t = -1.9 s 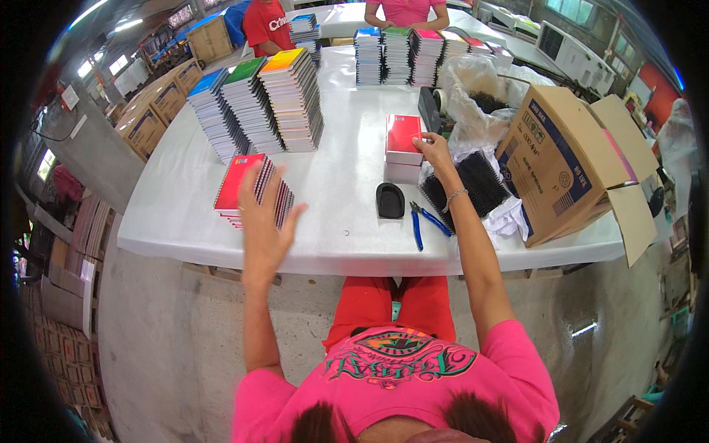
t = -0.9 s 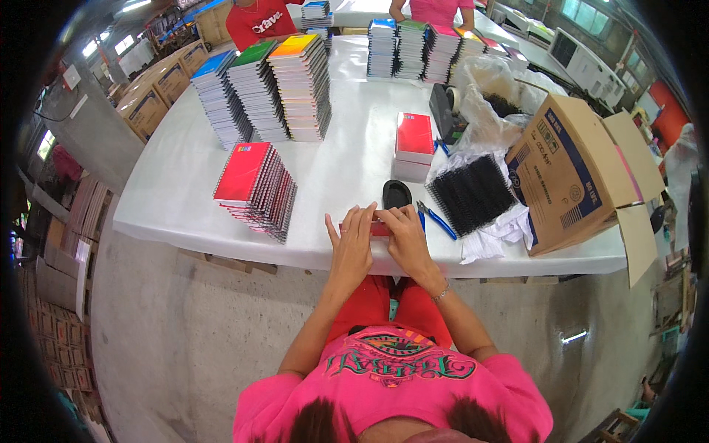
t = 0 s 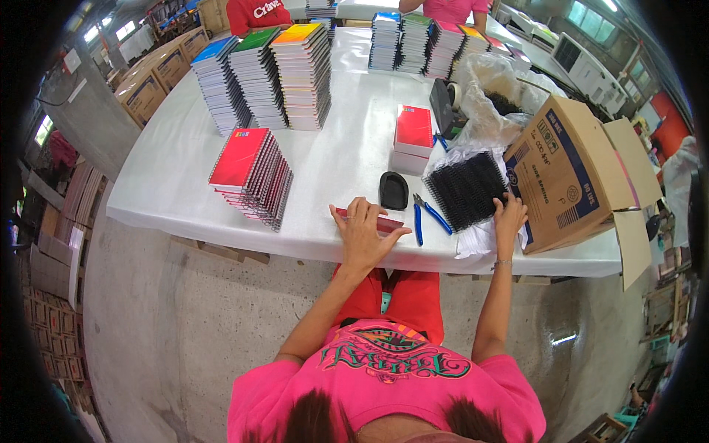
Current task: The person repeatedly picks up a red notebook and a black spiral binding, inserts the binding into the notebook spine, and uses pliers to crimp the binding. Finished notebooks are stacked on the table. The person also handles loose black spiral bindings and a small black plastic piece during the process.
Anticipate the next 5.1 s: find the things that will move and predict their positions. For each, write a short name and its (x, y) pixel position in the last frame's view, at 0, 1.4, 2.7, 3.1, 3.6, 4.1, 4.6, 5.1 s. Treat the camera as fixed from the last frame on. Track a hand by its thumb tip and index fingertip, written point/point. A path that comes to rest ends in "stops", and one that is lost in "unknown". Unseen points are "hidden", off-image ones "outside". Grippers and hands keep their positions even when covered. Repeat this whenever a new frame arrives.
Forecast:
red notebook: (371, 221) (362, 222) (356, 220) (358, 220) (357, 218) (356, 219) (357, 216) (345, 211)
black spiral binding coil: hidden hidden (420, 224) (423, 229) (418, 220) (415, 218) (413, 218) (401, 225)
left hand: (406, 231)/(382, 213) (396, 227)/(378, 218) (387, 225)/(373, 213) (379, 222)/(369, 209) (379, 220)/(370, 210) (360, 217)/(340, 203) (361, 215)/(337, 199) (360, 217)/(316, 171)
right hand: (496, 201)/(505, 196) (503, 197)/(509, 194) (400, 225)/(399, 214) (397, 221)/(397, 215) (390, 216)/(394, 211) (382, 214)/(386, 208) (389, 212)/(385, 200) (394, 215)/(393, 183)

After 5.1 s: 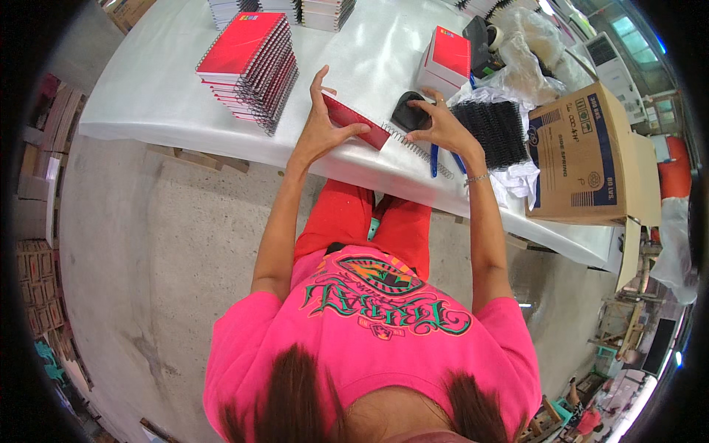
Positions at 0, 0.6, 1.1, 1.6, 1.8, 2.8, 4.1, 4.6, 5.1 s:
red notebook: (354, 122) (356, 124) (362, 127) (367, 129) (368, 129) (376, 130) (373, 119) stops
black spiral binding coil: (417, 150) (409, 153) (410, 146) (399, 145) (396, 140) (388, 127) (376, 108) (381, 109) (382, 110)
small black plastic piece: (411, 112) (412, 119) (412, 113) (404, 121) (397, 118) (401, 97) stops
blue-handled pliers: (442, 158) (442, 158) (442, 158) (442, 158) (442, 158) (442, 158) (455, 152) (364, 145) (355, 147)
left hand: (371, 131)/(328, 71) (372, 138)/(332, 75) (375, 138)/(342, 81) (372, 133)/(351, 89) (372, 130)/(353, 88) (378, 133)/(365, 88) (355, 116)/(351, 104) (351, 117)/(354, 106) (344, 120)/(350, 106)
right hand: (406, 137)/(410, 103) (417, 134)/(410, 126) (413, 135)/(411, 126) (398, 130)/(403, 120) (395, 128)/(397, 123) (398, 105)/(402, 106) (447, 138)/(453, 122) (359, 159)/(372, 125) (348, 159)/(362, 127)

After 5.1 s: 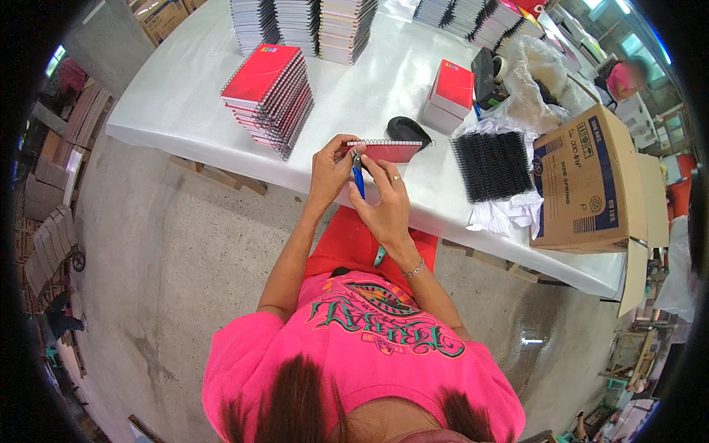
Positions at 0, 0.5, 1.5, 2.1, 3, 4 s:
red notebook: (385, 152) (385, 149) (364, 148) (248, 66) (259, 69) (259, 71)
black spiral binding coil: (389, 142) (388, 140) (364, 127) (227, 51) (242, 62) hidden
blue-handled pliers: (359, 175) (359, 175) (425, 168) (437, 165) stops
left hand: (354, 150)/(359, 137) (353, 151)/(360, 139) (336, 147)/(334, 136) (216, 64)/(208, 67) (229, 77)/(223, 83) (379, 173)/(382, 166)
right hand: (355, 186)/(368, 157) (356, 186)/(367, 157) (415, 169)/(422, 156) (422, 162)/(435, 149) (424, 162)/(437, 150) (456, 92)/(470, 100)

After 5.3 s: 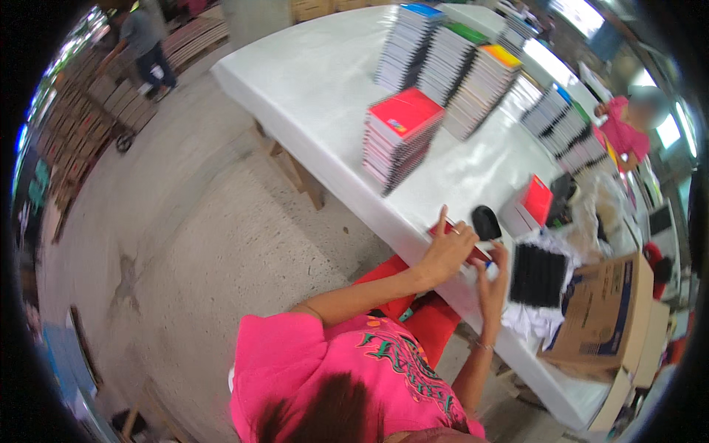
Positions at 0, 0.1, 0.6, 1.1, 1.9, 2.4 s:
black spiral binding coil: hidden hidden hidden hidden (556, 292) (546, 269)
left hand: (462, 251)/(473, 239) (463, 251)/(472, 239) (489, 271)/(480, 247) (488, 276)/(485, 258) (479, 269)/(477, 254) (470, 263)/(473, 252)
right hand: (486, 262)/(498, 246) (519, 268)/(533, 257) (538, 298)/(548, 297) (543, 299)/(549, 299) (549, 297)/(551, 298) (562, 284)/(561, 276)

